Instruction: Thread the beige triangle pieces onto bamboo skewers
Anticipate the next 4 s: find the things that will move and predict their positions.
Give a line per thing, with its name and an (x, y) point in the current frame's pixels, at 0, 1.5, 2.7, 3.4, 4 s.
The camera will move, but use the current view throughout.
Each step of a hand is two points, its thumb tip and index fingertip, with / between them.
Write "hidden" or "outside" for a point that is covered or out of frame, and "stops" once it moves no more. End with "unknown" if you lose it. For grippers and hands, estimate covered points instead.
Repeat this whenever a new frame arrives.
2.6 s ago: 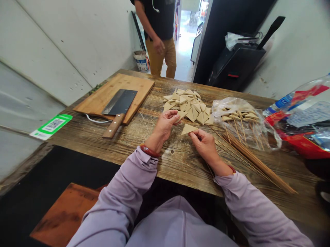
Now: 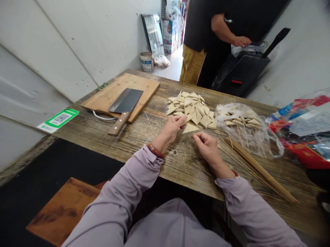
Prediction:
left hand: (189, 115)/(185, 125) (190, 116)/(189, 121) (196, 123)/(192, 124) (190, 113)/(188, 119) (192, 117)/(189, 122)

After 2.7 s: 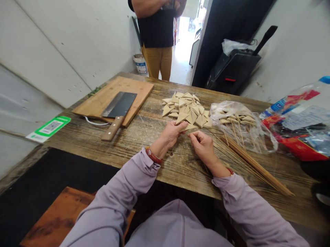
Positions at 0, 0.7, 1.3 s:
left hand: (190, 124)/(187, 125) (184, 114)/(182, 120) (186, 118)/(184, 123)

